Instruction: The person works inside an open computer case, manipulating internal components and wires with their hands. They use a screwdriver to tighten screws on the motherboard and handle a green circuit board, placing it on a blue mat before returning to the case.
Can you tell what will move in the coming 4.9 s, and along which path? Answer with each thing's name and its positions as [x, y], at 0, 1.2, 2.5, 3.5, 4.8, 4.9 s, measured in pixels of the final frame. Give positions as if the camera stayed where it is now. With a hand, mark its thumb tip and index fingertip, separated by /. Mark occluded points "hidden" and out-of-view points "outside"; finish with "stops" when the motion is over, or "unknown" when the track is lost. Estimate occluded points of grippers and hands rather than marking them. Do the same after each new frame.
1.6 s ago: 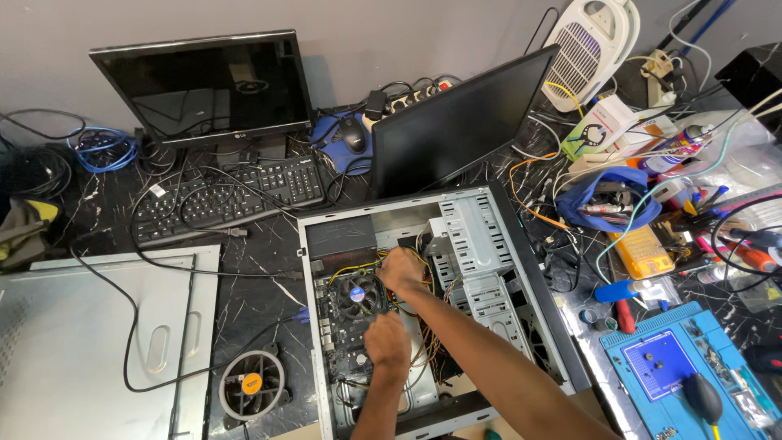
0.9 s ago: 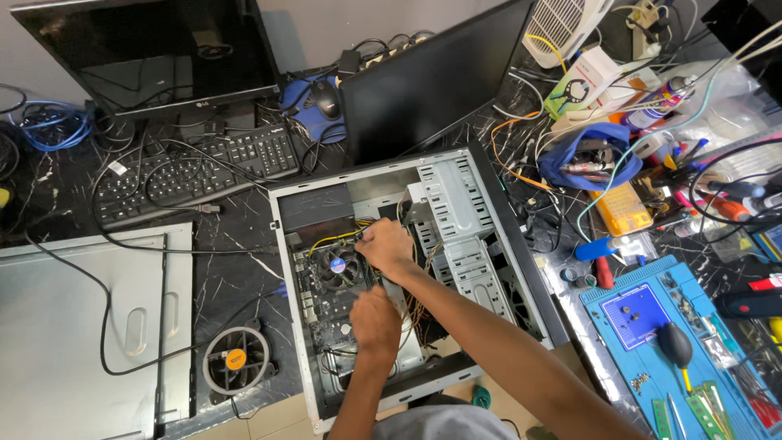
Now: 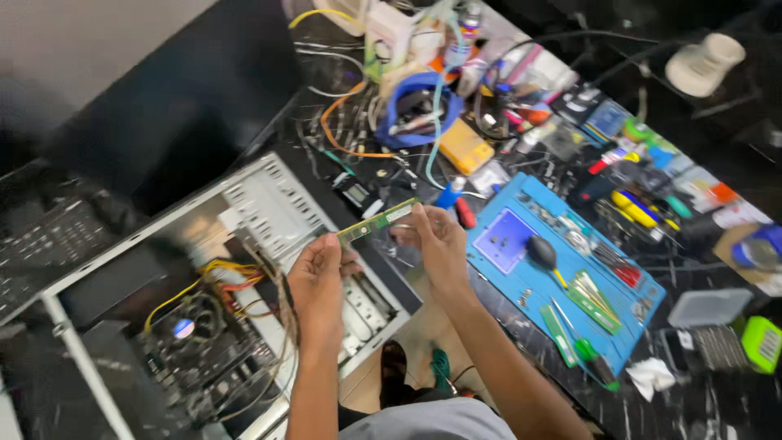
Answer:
green RAM stick: [376, 221] [566, 303] hidden hidden hidden hidden
black motherboard with CPU fan: [202, 357] hidden [225, 357] [249, 354] [261, 341] [259, 343]
black VGA cable with blue plug: [100, 404] [100, 404] [100, 404] [152, 379] [123, 386] [104, 397]
left hand: [330, 248]/[339, 248] [540, 301]/[539, 285] [62, 436]/[95, 431] [144, 368]/[154, 382] [117, 384]/[125, 393] [113, 387]/[126, 404]
right hand: [415, 214]/[410, 221] [582, 320]/[582, 329] [156, 376]/[182, 385] [97, 383]/[135, 392] [192, 367]/[176, 350] [186, 362]/[180, 350]

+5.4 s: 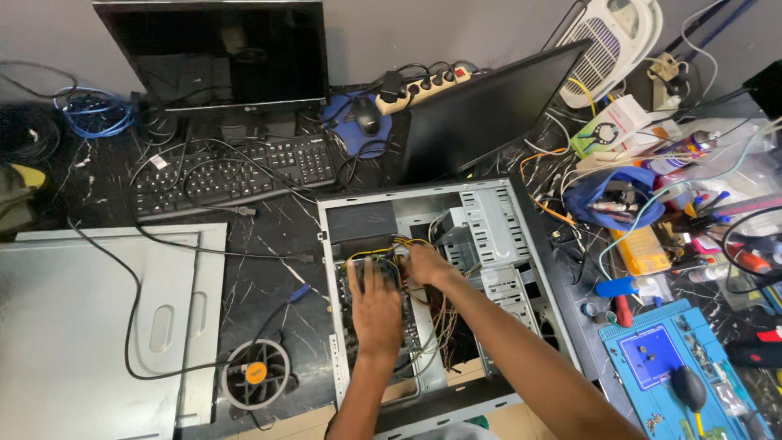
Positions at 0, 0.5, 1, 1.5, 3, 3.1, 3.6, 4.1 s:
left hand: [390, 327]/[386, 300] [379, 297]/[384, 300] [376, 294]/[381, 298] [374, 292]/[380, 297] [378, 285]/[382, 290] [380, 285]/[383, 290] [398, 320]/[381, 286] [394, 316]/[388, 289]
right hand: [402, 280]/[406, 285] [392, 272]/[407, 284] [403, 269]/[412, 264] [402, 276]/[411, 269] [404, 265]/[411, 258] [414, 266]/[418, 260] [355, 273]/[366, 276] [341, 274]/[346, 281]

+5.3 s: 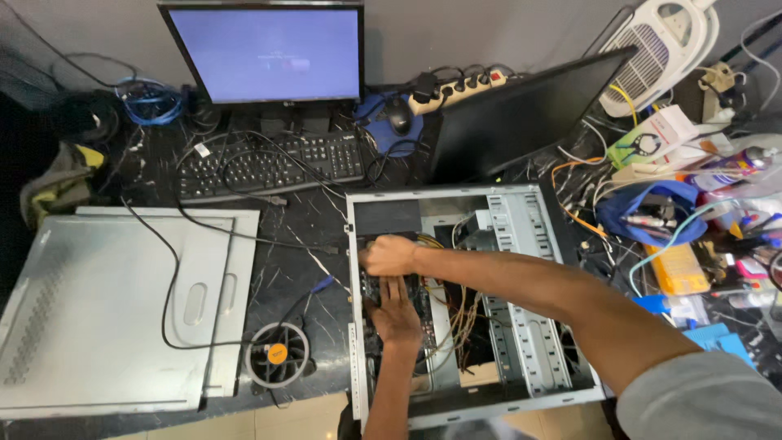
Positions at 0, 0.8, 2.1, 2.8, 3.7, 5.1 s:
black motherboard with CPU fan: [391, 303] [391, 315] stops
bundle of multicolored power supply wires: [425, 243] [444, 270] stops
left hand: [409, 317]/[401, 282] [393, 341]/[397, 326] [397, 317]/[396, 291] [398, 317]/[395, 292] [399, 315]/[396, 290] [390, 321]/[395, 295]
right hand: [368, 272]/[376, 280] [409, 365]/[417, 358] [399, 368]/[414, 366] [391, 378]/[402, 372] [399, 371]/[405, 372] [420, 376]/[434, 365]

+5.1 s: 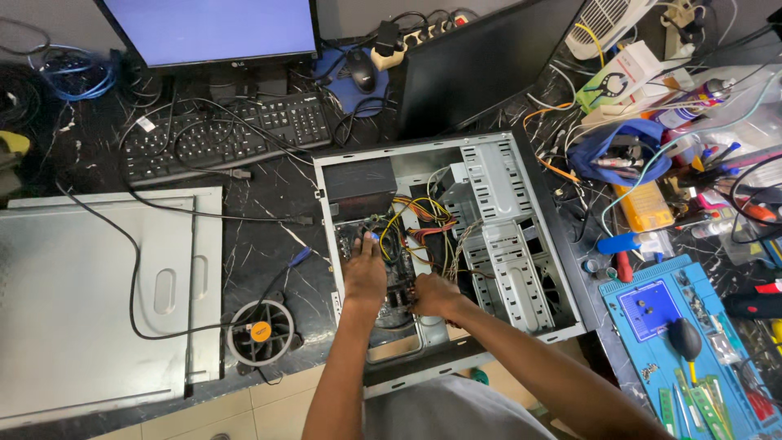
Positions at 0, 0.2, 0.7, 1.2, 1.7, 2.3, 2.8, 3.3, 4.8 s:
left hand: [375, 271]/[377, 246] [373, 273]/[377, 247] [380, 269]/[376, 246] [382, 269]/[374, 243] [372, 270]/[376, 248] [379, 270]/[378, 246] [377, 269]/[377, 241] [378, 270]/[378, 243] [441, 286]/[435, 274]
right hand: [409, 320]/[422, 308] [418, 317]/[424, 305] [417, 309]/[421, 309] [422, 303]/[425, 305] [361, 333]/[364, 331] [346, 334]/[355, 334] [362, 338]/[368, 345] [368, 338]/[371, 344] [366, 274]/[364, 223]

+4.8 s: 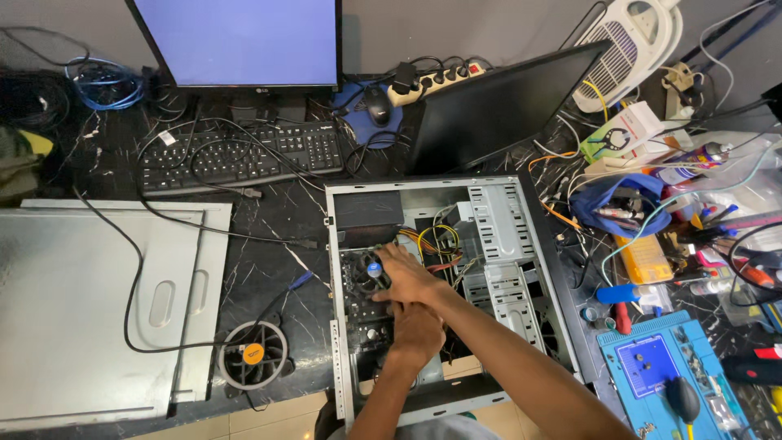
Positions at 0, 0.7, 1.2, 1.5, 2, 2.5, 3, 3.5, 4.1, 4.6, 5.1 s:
green and black screwdriver: outside outside outside outside outside outside outside outside outside outside [607, 324]
left hand: [441, 325]/[436, 311] [432, 351]/[419, 324] [416, 355]/[401, 327] [373, 322]/[368, 315] [358, 294]/[329, 269] [354, 296]/[335, 272] [372, 297]/[357, 257] [580, 329]/[583, 311] outside outside [600, 297]/[599, 285]
right hand: [368, 305]/[371, 254] [371, 295]/[379, 269] [375, 287]/[379, 275] [371, 290]/[378, 275] [368, 302]/[377, 260] [371, 307]/[367, 254] [426, 293]/[422, 277] [629, 323]/[635, 310] outside outside [603, 355]/[621, 324]

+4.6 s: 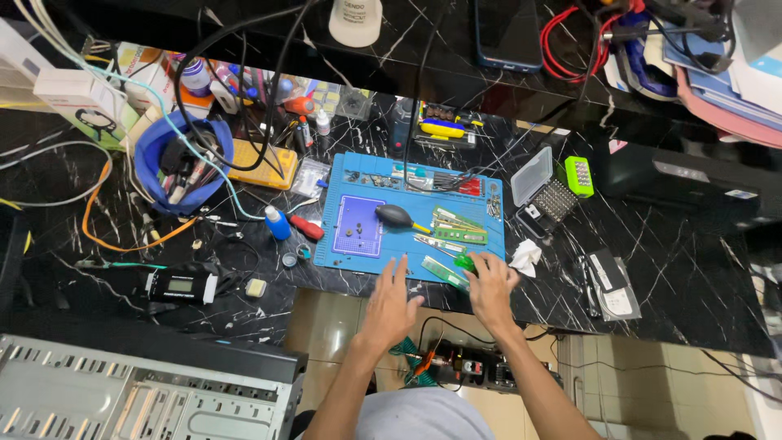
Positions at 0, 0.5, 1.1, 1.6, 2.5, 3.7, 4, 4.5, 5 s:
green and black screwdriver: [466, 262] [211, 357] [219, 366] [453, 288] [198, 420] outside outside outside outside
left hand: [420, 303]/[405, 268] [136, 397]/[127, 381] [87, 425]/[100, 405] [375, 254]/[378, 258] outside outside outside outside outside
right hand: [465, 274]/[465, 260] [253, 367]/[226, 331] [267, 374]/[251, 341] [461, 309]/[463, 288] [230, 409]/[224, 383] outside outside outside outside

